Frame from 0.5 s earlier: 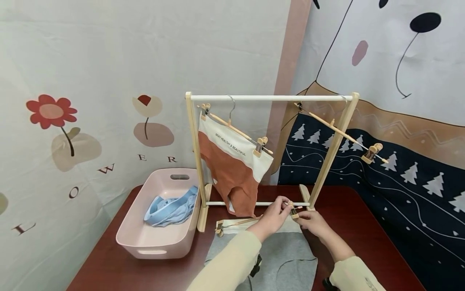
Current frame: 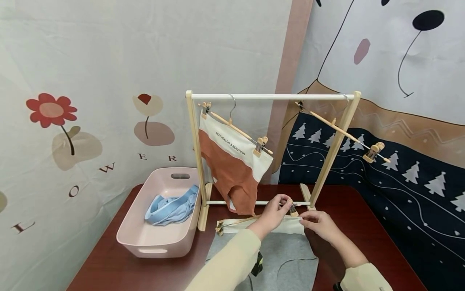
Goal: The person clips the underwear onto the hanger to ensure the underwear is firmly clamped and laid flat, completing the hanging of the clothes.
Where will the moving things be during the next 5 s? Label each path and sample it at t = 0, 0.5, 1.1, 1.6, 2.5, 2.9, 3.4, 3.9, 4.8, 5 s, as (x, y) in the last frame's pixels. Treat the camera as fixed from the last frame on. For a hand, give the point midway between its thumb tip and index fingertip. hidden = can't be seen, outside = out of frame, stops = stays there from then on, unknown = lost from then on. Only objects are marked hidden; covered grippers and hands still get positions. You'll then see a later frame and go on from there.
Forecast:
gray briefs with white waistband: (270, 255) (270, 255) (270, 255) (269, 254) (269, 253) (269, 255) (264, 255) (261, 253) stops
left hand: (285, 202) (285, 201) (285, 203) (286, 204) (287, 205) (288, 208) (258, 242) (218, 225) (215, 214) (214, 213)

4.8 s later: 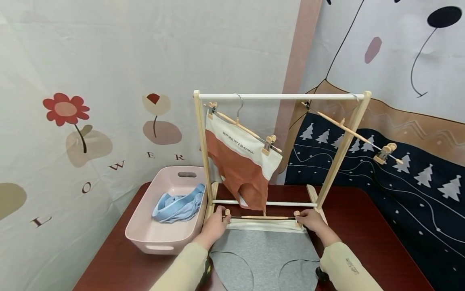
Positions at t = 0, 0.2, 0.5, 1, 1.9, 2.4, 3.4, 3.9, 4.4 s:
left hand: (221, 213) (219, 212) (218, 212) (227, 220) (231, 225) (236, 230) (197, 164) (199, 150) (199, 154)
right hand: (293, 217) (291, 217) (290, 215) (286, 221) (284, 223) (283, 225) (261, 213) (254, 208) (256, 211)

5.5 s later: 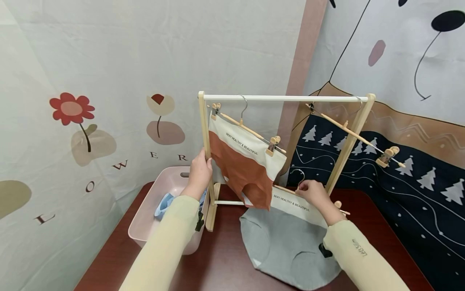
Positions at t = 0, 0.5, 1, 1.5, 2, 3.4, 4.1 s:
gray briefs with white waistband: (287, 238) (298, 202) (296, 162) (291, 162) (295, 170) (301, 170) (301, 170)
wooden clip hanger: (296, 193) (295, 161) (289, 122) (279, 112) (286, 125) stops
left hand: (202, 153) (202, 153) (201, 153) (201, 153) (201, 153) (187, 228) (184, 246)
right hand: (292, 191) (291, 158) (283, 120) (270, 108) (279, 122) (252, 138) (187, 205)

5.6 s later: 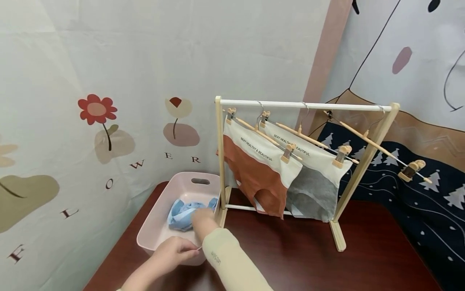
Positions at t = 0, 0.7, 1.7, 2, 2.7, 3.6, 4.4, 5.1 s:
light blue boxer briefs: (186, 215) (197, 216) (265, 206) (277, 228) (278, 263) (286, 268) (277, 259) (277, 269)
left hand: (192, 255) (192, 255) (193, 254) (193, 254) (195, 248) (256, 273) (230, 220) (271, 246)
right hand: (190, 222) (194, 199) (256, 178) (270, 204) (282, 258) (272, 254) (293, 261) (276, 251)

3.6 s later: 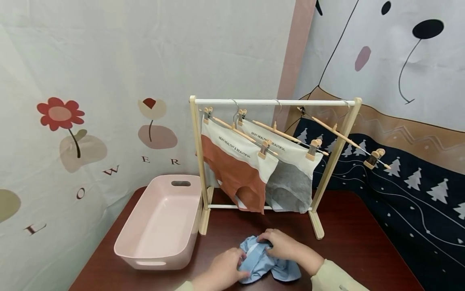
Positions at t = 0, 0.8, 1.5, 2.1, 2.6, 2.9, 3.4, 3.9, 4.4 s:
light blue boxer briefs: (264, 260) (251, 252) (253, 262) (247, 245) (252, 247) (252, 243) (257, 238) (260, 232) (263, 232)
left hand: (241, 270) (211, 220) (253, 241) (215, 218) (204, 212) (204, 217) (202, 205) (198, 208) (198, 205)
right hand: (256, 249) (275, 253) (258, 245) (273, 243) (286, 234) (290, 232) (303, 227) (314, 221) (319, 211)

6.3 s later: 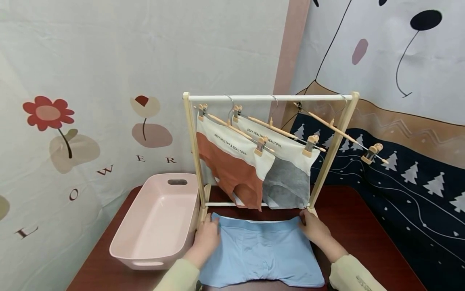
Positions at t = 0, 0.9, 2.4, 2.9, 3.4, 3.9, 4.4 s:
left hand: (212, 229) (221, 270) (242, 254) unknown
right hand: (294, 221) (284, 275) (274, 248) (284, 289) (308, 269) (315, 263) (313, 271)

